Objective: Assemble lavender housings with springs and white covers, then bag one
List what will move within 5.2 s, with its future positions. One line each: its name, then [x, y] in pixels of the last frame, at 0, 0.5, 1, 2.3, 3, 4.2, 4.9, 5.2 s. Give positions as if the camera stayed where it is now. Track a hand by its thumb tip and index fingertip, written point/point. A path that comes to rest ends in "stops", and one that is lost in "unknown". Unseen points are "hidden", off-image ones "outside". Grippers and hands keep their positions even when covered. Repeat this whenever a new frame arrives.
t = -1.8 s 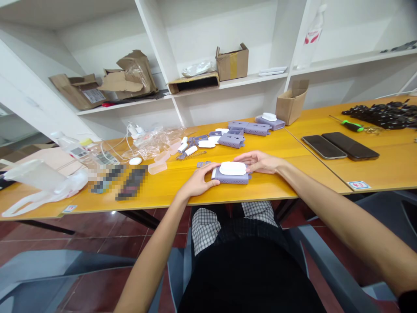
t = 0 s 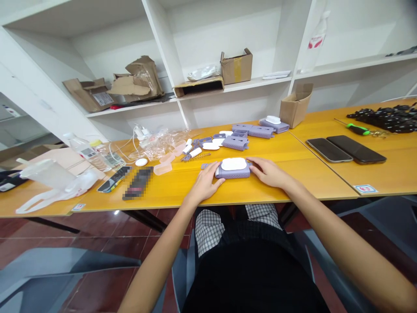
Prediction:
lavender housing with white cover: [233, 169] [240, 174] [238, 178] [233, 165] [233, 165] [233, 165] [232, 167] [229, 158]
left hand: [223, 179]/[222, 162] [227, 181]/[223, 177] [228, 188]/[228, 168] [216, 175]/[217, 165] [214, 176]/[212, 166] [192, 170]/[190, 162] stops
right hand: [247, 168]/[242, 160] [251, 178]/[240, 163] [257, 177]/[238, 167] [255, 170]/[252, 158] [253, 170]/[251, 160] [253, 170]/[250, 161] [251, 179]/[245, 179] [241, 178]/[237, 169]

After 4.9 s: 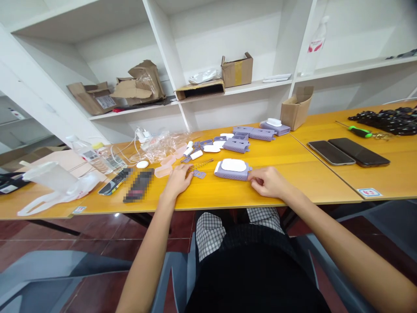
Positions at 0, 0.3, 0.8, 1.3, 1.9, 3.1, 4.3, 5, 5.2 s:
lavender housing with white cover: [233, 170] [230, 161] [228, 158] [231, 156] [218, 154] stops
metal coil spring: [204, 163] [203, 161] [244, 181] [259, 173] [259, 175] [254, 176] [257, 178] [247, 179] [249, 178]
small lavender plate: [199, 174] [199, 174] [199, 174] [199, 174] [217, 187] [233, 184] [235, 184] [237, 186] [237, 187]
left hand: [192, 172]/[193, 166] [194, 170]/[194, 164] [224, 193]/[226, 184] [231, 166]/[226, 149] [216, 181]/[216, 178] [228, 185]/[231, 175] [233, 188]/[231, 178] stops
right hand: [253, 182]/[246, 182] [243, 181]/[239, 172] [230, 179]/[224, 178] [246, 179]/[250, 175] [246, 180]/[249, 178] [240, 180]/[240, 175] [242, 187]/[237, 182] [245, 187]/[235, 185] [246, 188]/[238, 186]

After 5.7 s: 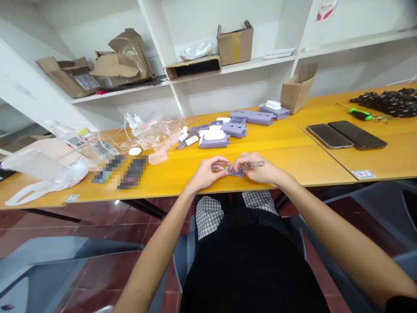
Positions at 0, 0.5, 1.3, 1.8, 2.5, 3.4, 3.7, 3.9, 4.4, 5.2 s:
metal coil spring: [250, 165] [243, 162] [242, 162] [238, 163] [246, 162] [247, 163] [246, 169] [249, 168] [244, 167] [242, 166]
small lavender plate: [233, 171] [232, 171] [234, 172] [233, 171] [230, 168] [228, 165] stops
left hand: [230, 173]/[229, 164] [230, 174]/[229, 165] [230, 174]/[229, 164] [230, 174]/[230, 165] [229, 173]/[228, 165] [229, 170]/[222, 163] stops
right hand: [247, 170]/[236, 175] [237, 173]/[231, 170] [242, 174]/[231, 172] [236, 174]/[229, 172] [234, 171]/[234, 168] [233, 168]/[236, 165] [235, 170]/[233, 169] [236, 170]/[233, 169] [231, 168]/[234, 166] [229, 168]/[234, 166]

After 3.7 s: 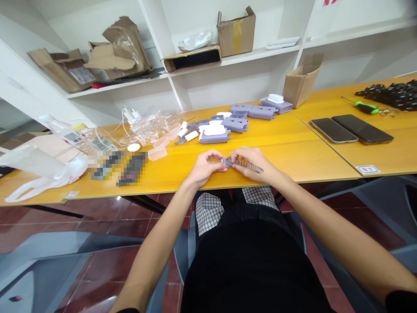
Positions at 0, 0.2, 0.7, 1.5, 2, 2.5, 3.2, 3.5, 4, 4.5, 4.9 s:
metal coil spring: [247, 165] [250, 164] [245, 163] [243, 161] [253, 160] [245, 164] [246, 159] stops

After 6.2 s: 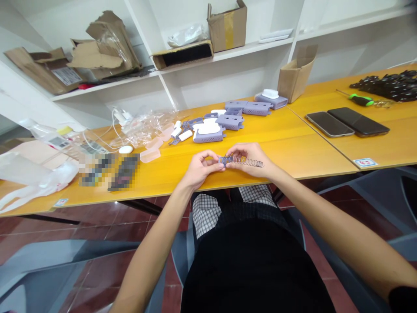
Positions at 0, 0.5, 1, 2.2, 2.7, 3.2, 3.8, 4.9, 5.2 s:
metal coil spring: [246, 162] [242, 160] [237, 159] [247, 159] [222, 159] [214, 172] [221, 173] [214, 163] [224, 148]
left hand: [226, 167]/[216, 163] [224, 164]/[213, 163] [226, 158]/[215, 161] [226, 158]/[214, 160] [229, 160]/[218, 158] [226, 158]/[213, 158] [227, 160]/[214, 158] [224, 156]/[212, 157] [224, 155]/[214, 157]
right hand: [226, 166]/[226, 160] [224, 161]/[226, 156] [223, 159]/[225, 154] [227, 163]/[224, 157] [225, 165]/[224, 156] [227, 158]/[226, 151] [226, 157]/[228, 152] [226, 165]/[222, 153] [225, 163]/[221, 153]

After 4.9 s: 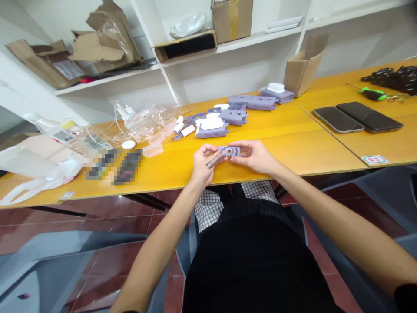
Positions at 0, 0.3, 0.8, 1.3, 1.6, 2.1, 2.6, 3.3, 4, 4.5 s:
metal coil spring: [217, 158] [227, 143] [242, 135] [231, 141] [234, 140] [232, 142] stops
left hand: [227, 151]/[214, 152] [227, 150]/[217, 152] [228, 148]/[225, 146] [231, 156]/[229, 150] [227, 160]/[229, 156] [228, 160]/[233, 157] [227, 160]/[231, 159] [222, 160]/[225, 151] [222, 163]/[228, 154] [222, 161]/[219, 148]
right hand: [229, 160]/[225, 148] [228, 159]/[223, 149] [228, 158]/[224, 148] [234, 158]/[229, 152] [236, 159]/[229, 153] [237, 159]/[233, 152] [236, 158]/[236, 153] [237, 156]/[235, 160] [239, 153]/[236, 157] [239, 153]/[235, 153]

